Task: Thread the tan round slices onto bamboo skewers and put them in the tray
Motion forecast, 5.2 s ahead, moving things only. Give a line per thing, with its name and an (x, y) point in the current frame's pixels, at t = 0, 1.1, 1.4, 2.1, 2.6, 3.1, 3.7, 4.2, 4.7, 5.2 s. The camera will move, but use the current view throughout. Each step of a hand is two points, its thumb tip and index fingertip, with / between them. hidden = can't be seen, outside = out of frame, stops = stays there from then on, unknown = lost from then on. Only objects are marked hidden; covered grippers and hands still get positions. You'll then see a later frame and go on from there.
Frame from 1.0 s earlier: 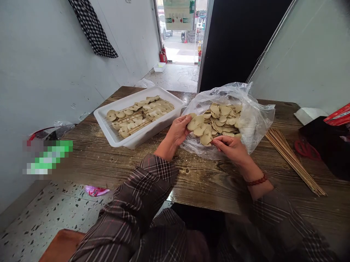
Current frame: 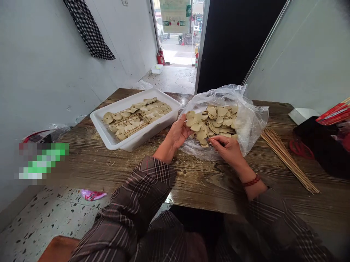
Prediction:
left hand: (187, 113)/(193, 117) (201, 126)/(200, 125) (201, 124)/(201, 125) (200, 123)/(204, 121) (203, 125)/(206, 123) (190, 117)/(195, 115) (194, 121)/(194, 118) (186, 115)/(189, 115) (186, 116)/(187, 114) (186, 115)/(185, 116)

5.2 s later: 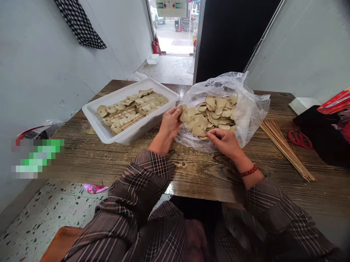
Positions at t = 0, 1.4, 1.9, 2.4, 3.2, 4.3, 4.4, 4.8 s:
bamboo skewer with tan slices: (196, 122) (211, 111) (208, 112) (196, 125) stops
tan round slice: hidden (202, 134) (189, 115) (179, 107) (181, 110) stops
left hand: (183, 106)/(183, 108) (202, 137)/(209, 135) (189, 113)/(189, 113) (177, 105)/(174, 106) (185, 107)/(181, 110) (181, 109)/(179, 109) stops
right hand: (207, 135)/(206, 139) (219, 126)/(214, 126) (218, 127)/(213, 128) (210, 137)/(206, 138) stops

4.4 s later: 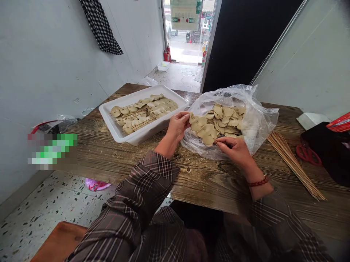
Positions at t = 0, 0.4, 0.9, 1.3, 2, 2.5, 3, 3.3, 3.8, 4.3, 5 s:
tan round slice: (191, 118) (192, 116) (194, 117) (195, 116) (190, 116) (192, 117) (197, 113) (196, 113) (197, 114) (196, 113) (192, 117)
left hand: (191, 114)/(189, 115) (192, 115)/(189, 114) (195, 115)/(192, 114) (193, 113)/(191, 112) (196, 115)/(194, 116) (197, 114)/(195, 116) (205, 121)/(205, 121) (203, 120)/(202, 120) (206, 122)/(203, 124) (202, 119)/(200, 120) (196, 116)/(193, 118)

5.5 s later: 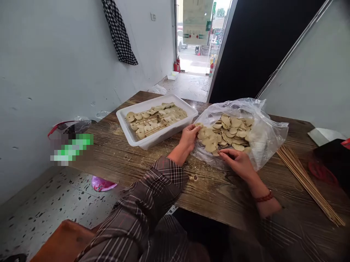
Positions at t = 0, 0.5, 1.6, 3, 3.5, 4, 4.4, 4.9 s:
bamboo skewer with tan slices: (208, 139) (207, 141) (198, 114) (151, 122) stops
tan round slice: (199, 127) (200, 130) (193, 102) hidden hidden hidden hidden hidden
right hand: (220, 154)/(218, 154) (220, 156)/(219, 155) (215, 126)/(217, 127) (162, 117)/(165, 121) unknown

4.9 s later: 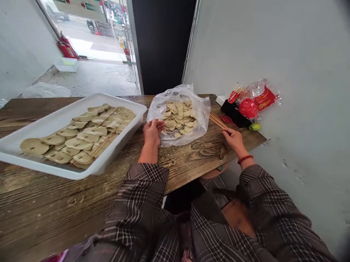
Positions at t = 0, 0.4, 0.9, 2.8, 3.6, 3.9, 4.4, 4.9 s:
bare bamboo skewer: hidden hidden hidden (227, 122) (198, 118) (184, 109) (183, 100) (186, 79)
left hand: (157, 119)/(158, 120) (157, 119)/(158, 120) (158, 119)/(159, 120) (161, 119)/(162, 122) (159, 120)/(158, 117) (162, 124)/(157, 116) (165, 114)/(156, 107) (157, 105)/(159, 107)
right hand: (225, 132)/(222, 130) (226, 132)/(227, 126) (227, 130)/(227, 130) (227, 126)/(224, 129) (194, 123)/(191, 117) (178, 114)/(177, 103) (179, 106)/(182, 98) (185, 87)/(184, 93)

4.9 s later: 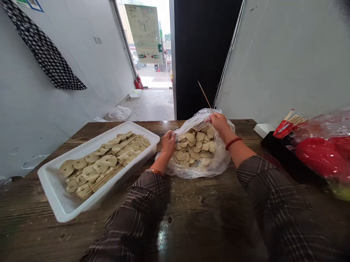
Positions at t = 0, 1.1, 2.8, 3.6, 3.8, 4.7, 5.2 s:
clear plastic bag of tan slices: (196, 146) (206, 180) (209, 185) (210, 175) (207, 176) (208, 181) (208, 169)
bare bamboo skewer: (211, 108) (234, 114) hidden (230, 127) (226, 137) (237, 153) hidden
left hand: (176, 134)/(177, 136) (194, 161)/(192, 156) (202, 151)/(198, 159) (208, 128)/(204, 136) (205, 137)/(204, 138) (172, 164)/(176, 156) (181, 149)/(178, 147)
right hand: (210, 116)/(208, 122) (219, 130)/(217, 131) unknown

